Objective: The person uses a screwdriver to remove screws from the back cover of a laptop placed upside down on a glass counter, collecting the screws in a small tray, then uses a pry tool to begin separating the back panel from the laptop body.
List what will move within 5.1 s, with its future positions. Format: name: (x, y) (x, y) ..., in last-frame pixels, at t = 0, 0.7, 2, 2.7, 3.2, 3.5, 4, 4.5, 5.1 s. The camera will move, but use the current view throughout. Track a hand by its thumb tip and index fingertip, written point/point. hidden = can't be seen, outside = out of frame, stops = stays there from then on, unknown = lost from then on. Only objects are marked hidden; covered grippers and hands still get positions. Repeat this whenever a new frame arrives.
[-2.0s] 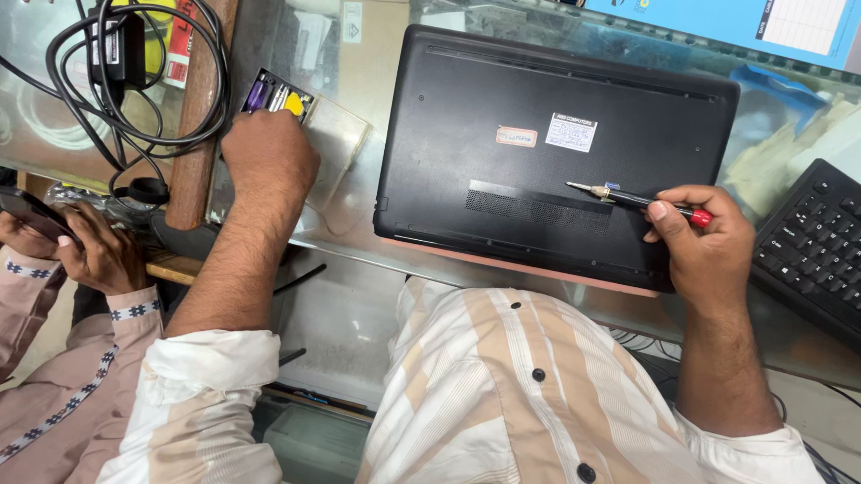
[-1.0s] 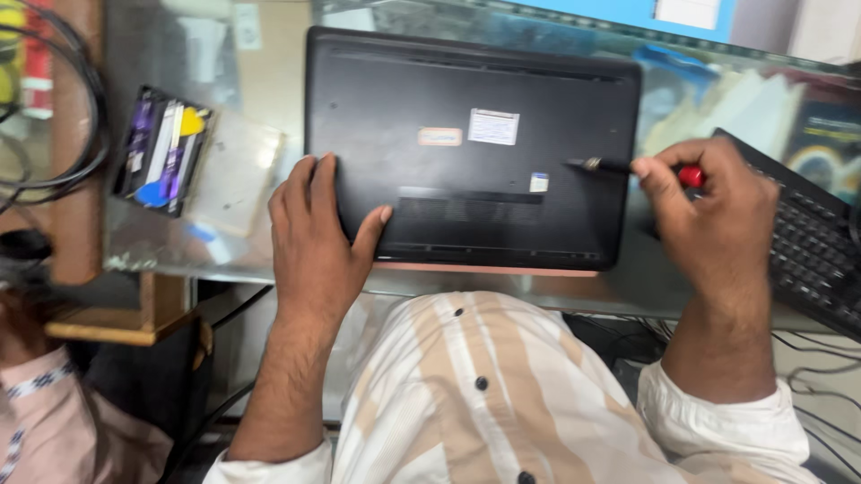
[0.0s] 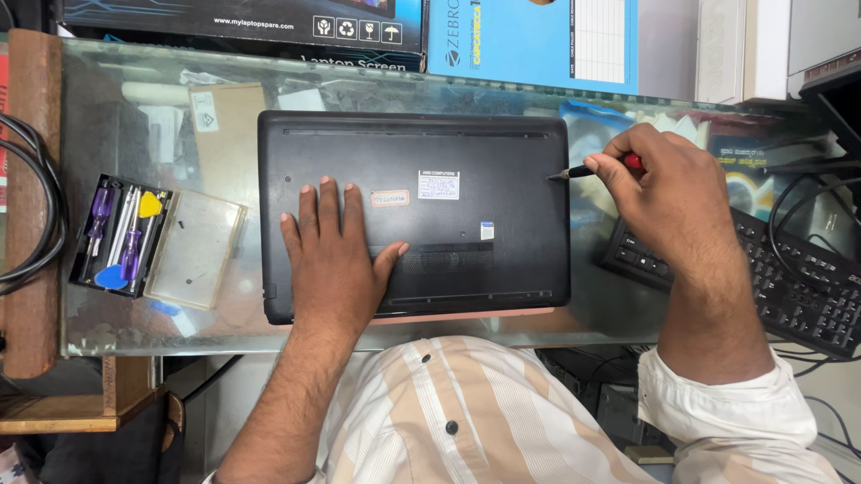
black screwdriver with red cap: (592, 168) (587, 162) (584, 163) (580, 167) (581, 168) (582, 175) (512, 202) (611, 177) (587, 190)
left hand: (404, 248)/(347, 191) (408, 246)/(351, 185) (406, 245)/(351, 184) (414, 240)/(354, 179) (415, 241)/(355, 180) (414, 242)/(360, 180) (466, 222)/(453, 195) (446, 239)/(428, 198) (460, 230)/(449, 199)
right hand: (586, 161)/(612, 159) (581, 167)/(601, 148) (589, 155)/(600, 143) (582, 177)/(570, 147) (584, 168)/(586, 143) (592, 189)/(590, 159) (537, 203)/(531, 190) (621, 175)/(632, 159) (606, 192)/(609, 176)

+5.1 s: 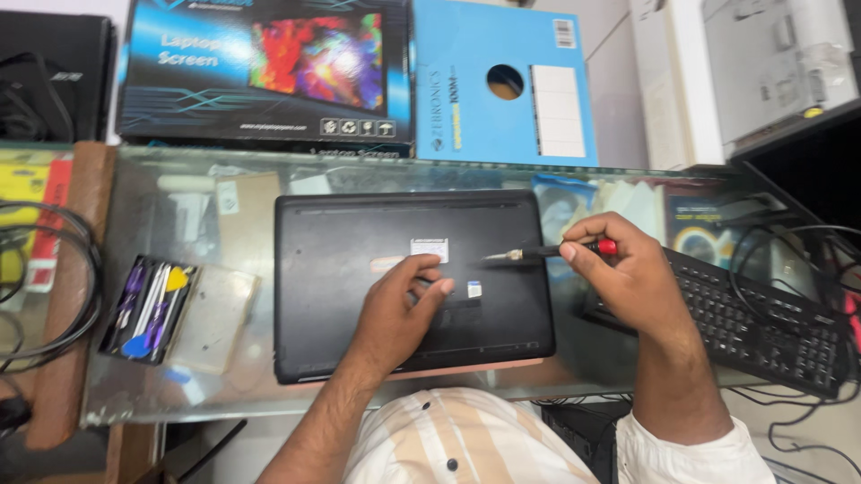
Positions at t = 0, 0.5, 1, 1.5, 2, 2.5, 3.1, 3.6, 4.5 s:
black screwdriver with red cap: (552, 250) (487, 280) (462, 273) (400, 350) (393, 360) (394, 358) (371, 356) (359, 355) (361, 358)
left hand: (448, 289)/(437, 263) (344, 304)/(343, 299) (200, 314)/(184, 305) (304, 369)/(261, 333) (327, 400)/(259, 329) (317, 381)/(261, 312) (319, 378)/(262, 303) (337, 380)/(259, 307) (349, 377)/(260, 303)
right hand: (566, 251)/(568, 238) (504, 276)/(504, 265) (473, 277)/(475, 259) (398, 357)/(403, 342) (391, 369)/(409, 351) (385, 367)/(422, 355) (402, 380)/(371, 365) (383, 379)/(363, 356) (382, 383)/(368, 356)

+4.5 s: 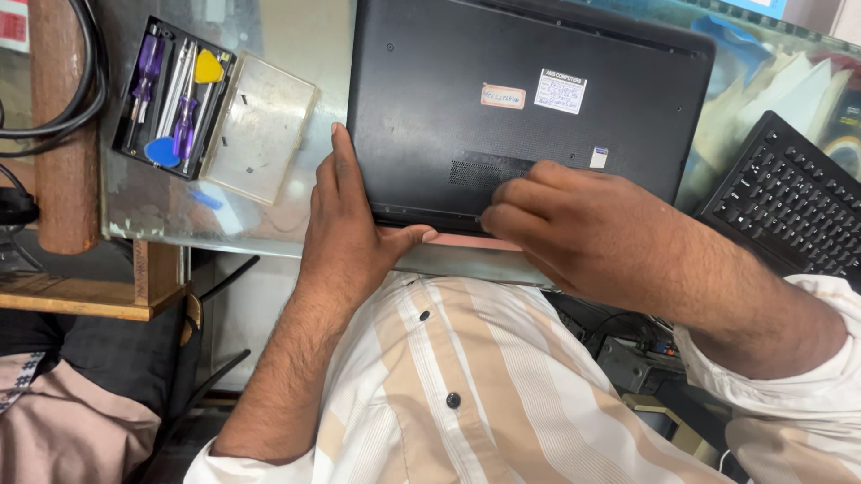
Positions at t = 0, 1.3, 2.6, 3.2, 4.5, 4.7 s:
black screwdriver with red cap: (484, 219) (501, 216) (444, 198) (400, 223) hidden hidden
left hand: (432, 238)/(335, 122) (434, 242)/(336, 128) (414, 221)/(398, 185) (290, 179)/(271, 147) (382, 245)/(336, 182) (382, 246)/(339, 182)
right hand: (508, 254)/(496, 218) (530, 242)/(514, 210) (468, 215)/(463, 181) (419, 233)/(418, 210) (378, 249)/(388, 214) (379, 243)/(390, 199)

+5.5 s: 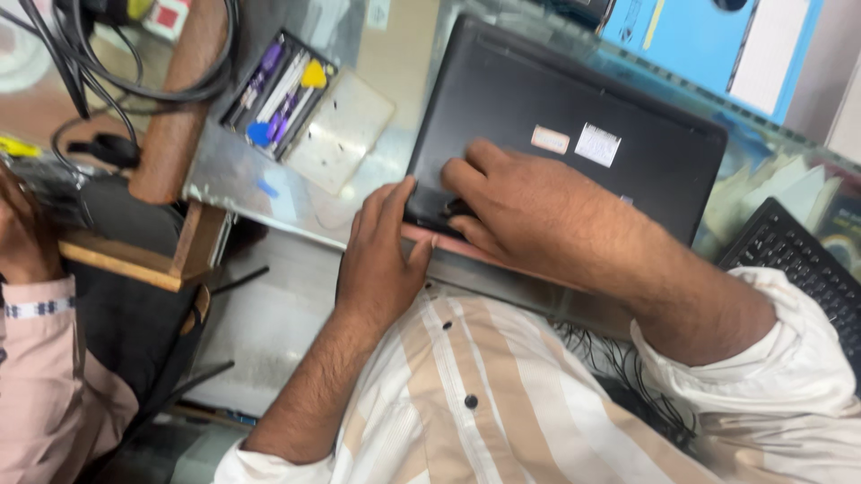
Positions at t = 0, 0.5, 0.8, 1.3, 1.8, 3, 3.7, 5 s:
black screwdriver with red cap: (457, 207) (436, 218) (440, 221) (474, 191) (445, 211) (438, 216) (512, 55) (491, 56)
left hand: (430, 245)/(408, 178) (434, 236)/(418, 174) (436, 238)/(429, 198) (438, 225)/(438, 207) (437, 231)/(433, 194) (437, 235)/(433, 203) (361, 188)/(344, 152) (374, 201)/(372, 198)
right hand: (453, 219)/(460, 191) (459, 231)/(452, 204) (459, 231)/(442, 203) (497, 207)/(480, 189) (478, 218)/(457, 196) (470, 222)/(451, 199) (508, 63)/(517, 36) (485, 32)/(524, 39)

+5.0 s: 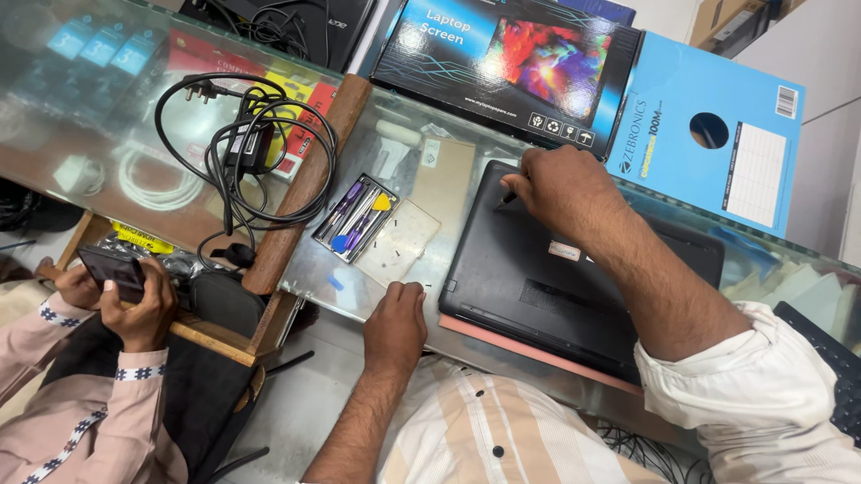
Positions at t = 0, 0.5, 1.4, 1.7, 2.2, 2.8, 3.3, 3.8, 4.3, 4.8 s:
left hand: (422, 296)/(420, 293) (428, 290)/(419, 274) (415, 289)/(412, 281) (415, 289)/(411, 289) (414, 289)/(408, 291) (394, 262)/(389, 260) (391, 254)/(384, 253) (428, 257)/(422, 240) (478, 263)/(472, 233) (494, 245)/(485, 201)
right hand: (505, 183)/(534, 185) (503, 187)/(532, 190) (499, 190)/(504, 181) (509, 191)/(510, 181) (508, 181)/(516, 179) (519, 198)/(509, 179) (516, 198)/(513, 177) (512, 189)/(510, 174) (518, 190)/(517, 178) (519, 193)/(522, 175)

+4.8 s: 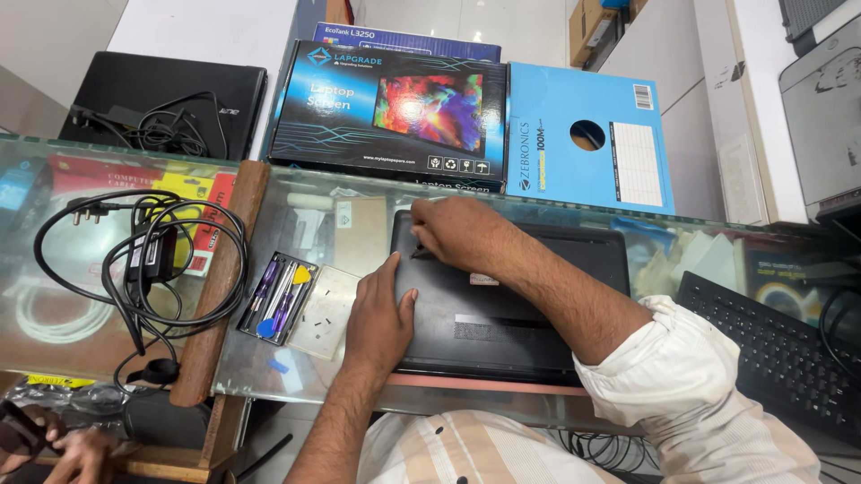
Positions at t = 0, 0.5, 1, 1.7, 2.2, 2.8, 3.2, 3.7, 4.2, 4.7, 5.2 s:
black screwdriver with red cap: (421, 245) (420, 245) (427, 211) (415, 218) (414, 219) (421, 205) (418, 206) (420, 206) (417, 209) (414, 214) (406, 216)
left hand: (413, 294)/(393, 255) (408, 283)/(394, 248) (366, 275)/(365, 271) (388, 291)/(376, 268) (405, 297)/(386, 265) (414, 277)/(387, 242) (415, 275)/(388, 240) (415, 276)/(388, 240) (410, 225)/(406, 200) stops
right hand: (418, 243)/(418, 224) (427, 246)/(414, 229) (435, 214)/(435, 203) (415, 215)/(404, 198) (417, 208)/(411, 187) (420, 198)/(422, 182) (416, 209)/(407, 192) (441, 201)/(413, 197) (431, 202)/(414, 195) (423, 199)/(420, 184) (416, 208)/(399, 192)

